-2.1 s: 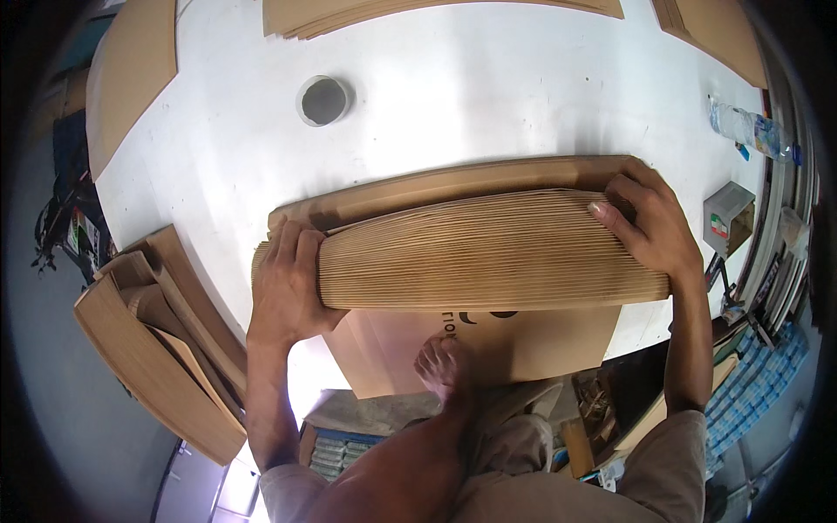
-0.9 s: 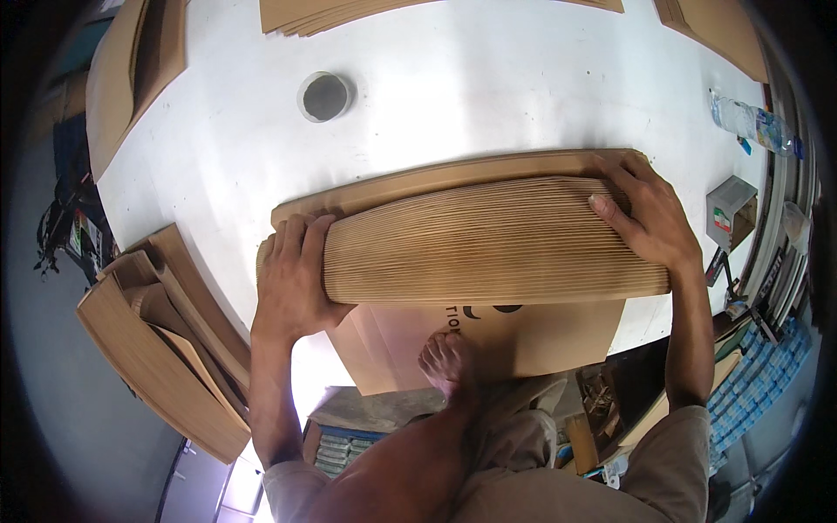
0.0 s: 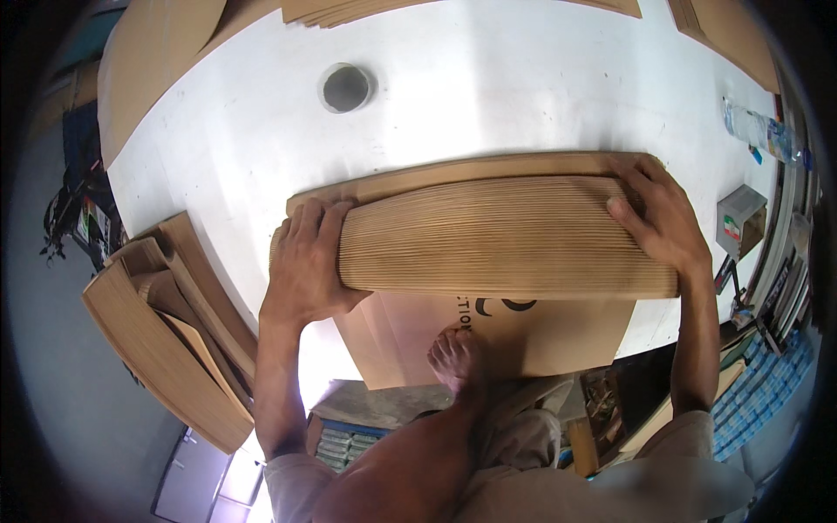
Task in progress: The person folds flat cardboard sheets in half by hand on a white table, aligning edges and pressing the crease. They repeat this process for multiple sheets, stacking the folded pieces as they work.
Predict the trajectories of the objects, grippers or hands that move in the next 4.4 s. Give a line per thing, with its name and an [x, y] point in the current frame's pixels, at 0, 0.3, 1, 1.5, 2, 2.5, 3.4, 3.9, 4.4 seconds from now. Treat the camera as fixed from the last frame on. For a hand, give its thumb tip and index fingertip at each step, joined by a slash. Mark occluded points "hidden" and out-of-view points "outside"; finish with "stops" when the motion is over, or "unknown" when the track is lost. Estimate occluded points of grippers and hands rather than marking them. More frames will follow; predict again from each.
thick stack of brown cardboard sheets: [484, 245] [481, 250] [475, 264] [478, 255] [474, 259] [469, 262] [472, 264] [478, 252] [481, 246]
left hand: [373, 276]/[345, 216] [374, 277]/[346, 216] [367, 297]/[352, 222] [370, 287]/[354, 215] [370, 296]/[349, 228] [371, 291]/[350, 225] [372, 305]/[337, 230] [369, 282]/[343, 219] [372, 293]/[341, 213]
right hand: [606, 203]/[617, 172] [616, 204]/[622, 163] [617, 245]/[640, 209] [619, 207]/[627, 178] [619, 210]/[628, 174] [620, 213]/[633, 186] [621, 217]/[625, 179] [615, 215]/[626, 179] [608, 201]/[619, 172]

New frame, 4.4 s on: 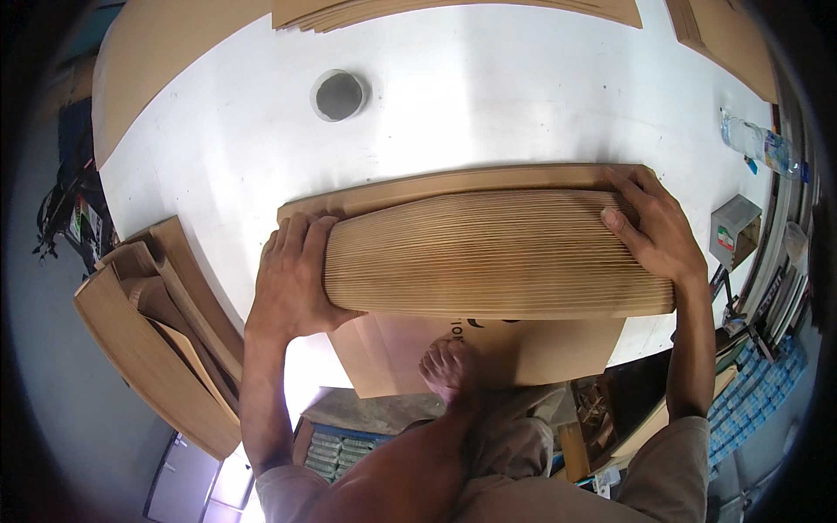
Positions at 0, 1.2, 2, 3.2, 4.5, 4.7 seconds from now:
thick stack of brown cardboard sheets: [473, 259] [481, 275] [473, 282] [475, 266] [469, 268] [468, 270]
left hand: [363, 304]/[332, 223] [362, 316]/[323, 258] [366, 320]/[337, 265] [358, 294]/[337, 230] stops
right hand: [602, 214]/[614, 184] [607, 240]/[628, 208] [618, 195]/[623, 190] [595, 206]/[612, 188] [597, 217]/[614, 188] [598, 220]/[616, 193]

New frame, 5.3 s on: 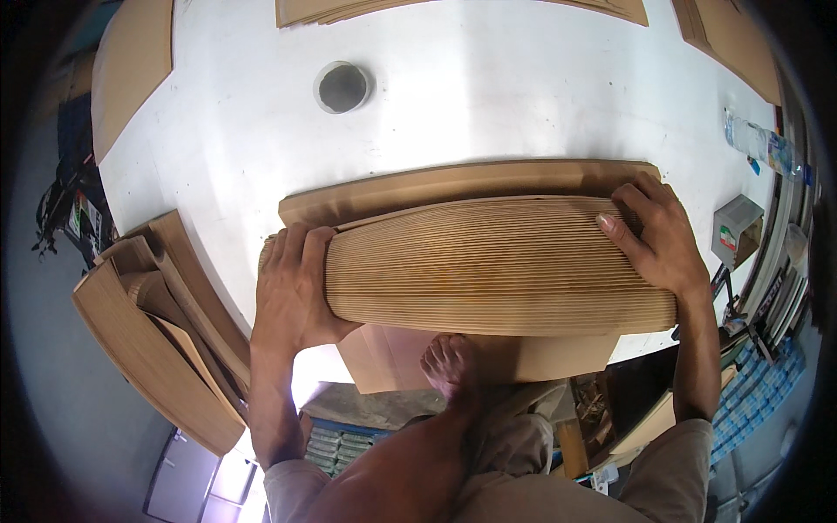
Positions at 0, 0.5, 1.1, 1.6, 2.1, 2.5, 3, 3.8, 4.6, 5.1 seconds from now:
thick stack of brown cardboard sheets: [476, 268] [473, 265] [488, 247] [497, 234] [476, 241] [467, 244] [462, 276] [449, 292] [439, 291] [438, 285]
left hand: [364, 303]/[331, 234] [367, 304]/[329, 226] [359, 281]/[336, 193] [363, 282]/[337, 198] [422, 280]/[409, 182] [471, 279]/[434, 189] [480, 329]/[466, 239] [372, 360]/[337, 261] [372, 361]/[290, 281] [377, 356]/[291, 276]
right hand: [599, 223]/[618, 200] [601, 214]/[613, 190] [622, 345]/[584, 188] [627, 268]/[588, 177] [589, 279]/[539, 172] [564, 281]/[541, 178] [532, 325]/[513, 220] [541, 342]/[527, 256] [545, 327]/[525, 234] [551, 311]/[520, 211]

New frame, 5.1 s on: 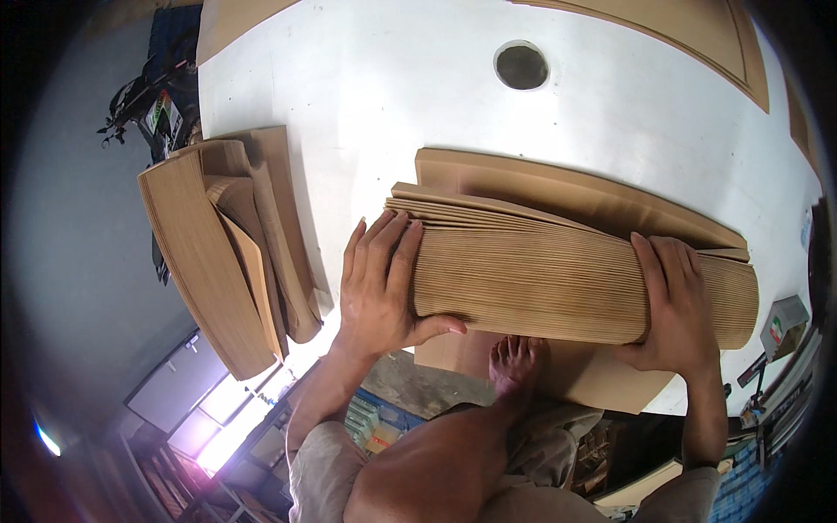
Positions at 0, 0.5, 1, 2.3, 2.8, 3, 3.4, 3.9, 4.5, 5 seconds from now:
left hand: [469, 330]/[414, 224] [467, 305]/[416, 222] [413, 235]/[411, 220] [406, 219]/[414, 212] [427, 217]/[436, 205] [424, 215]/[437, 205] [422, 209]/[436, 203] [448, 206]/[461, 203] [428, 206]/[435, 199] [392, 192]/[400, 185]

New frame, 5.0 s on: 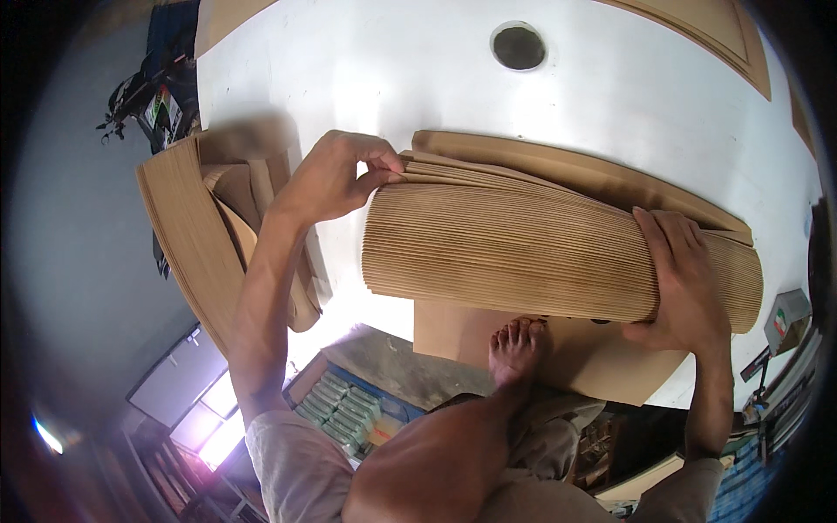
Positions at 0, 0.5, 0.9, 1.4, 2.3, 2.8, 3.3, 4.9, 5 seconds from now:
left hand: [389, 176]/[396, 169] [468, 179]/[480, 178] [497, 183]/[500, 179] [521, 194]/[520, 189] [386, 168]/[393, 156] [454, 239]/[441, 211] [448, 223]/[441, 218] [410, 185]/[422, 181] [411, 185]/[423, 180]
right hand: [640, 318]/[643, 212] [636, 321]/[642, 215] [635, 325]/[640, 216] [635, 328]/[639, 217] [631, 337]/[646, 231] [624, 345]/[643, 240] [631, 334]/[643, 225] [643, 325]/[644, 217] [643, 325]/[645, 217]

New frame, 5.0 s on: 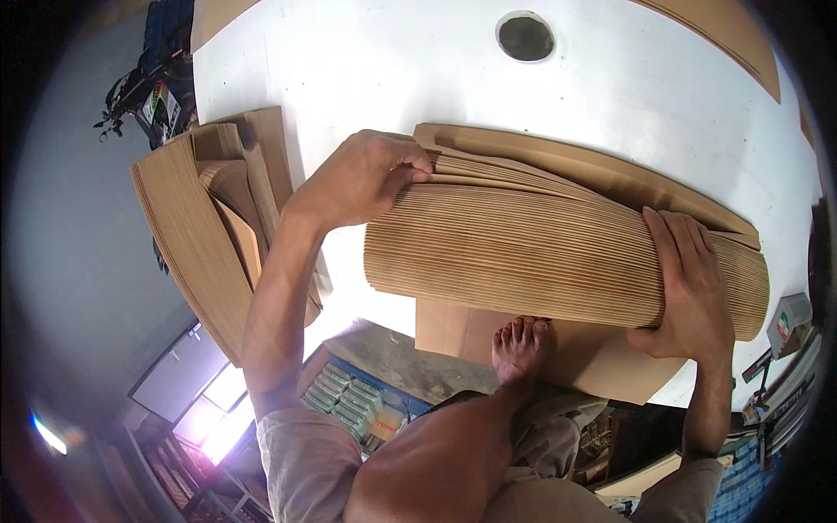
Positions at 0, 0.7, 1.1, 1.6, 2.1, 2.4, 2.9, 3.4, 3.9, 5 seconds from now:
thick stack of brown cardboard sheets: [556, 256] [556, 254] [556, 255] [559, 255] [559, 256] [560, 257] [562, 257] [557, 250] [558, 253] [600, 264]
left hand: [414, 174]/[427, 169] [415, 176]/[426, 175] [431, 174]/[440, 171] [442, 173]/[450, 171] [468, 176]/[475, 170] [506, 183]/[517, 178] [423, 169]/[441, 164] [339, 140]/[345, 135] [384, 164]/[390, 156] [514, 302]/[520, 179]
right hand: [648, 321]/[653, 212] [647, 323]/[652, 211] [643, 321]/[652, 211] [638, 321]/[651, 212] [634, 320]/[649, 213] [633, 322]/[649, 214] [634, 324]/[650, 215] [638, 323]/[652, 214] [633, 327]/[652, 222] [697, 282]/[723, 249]

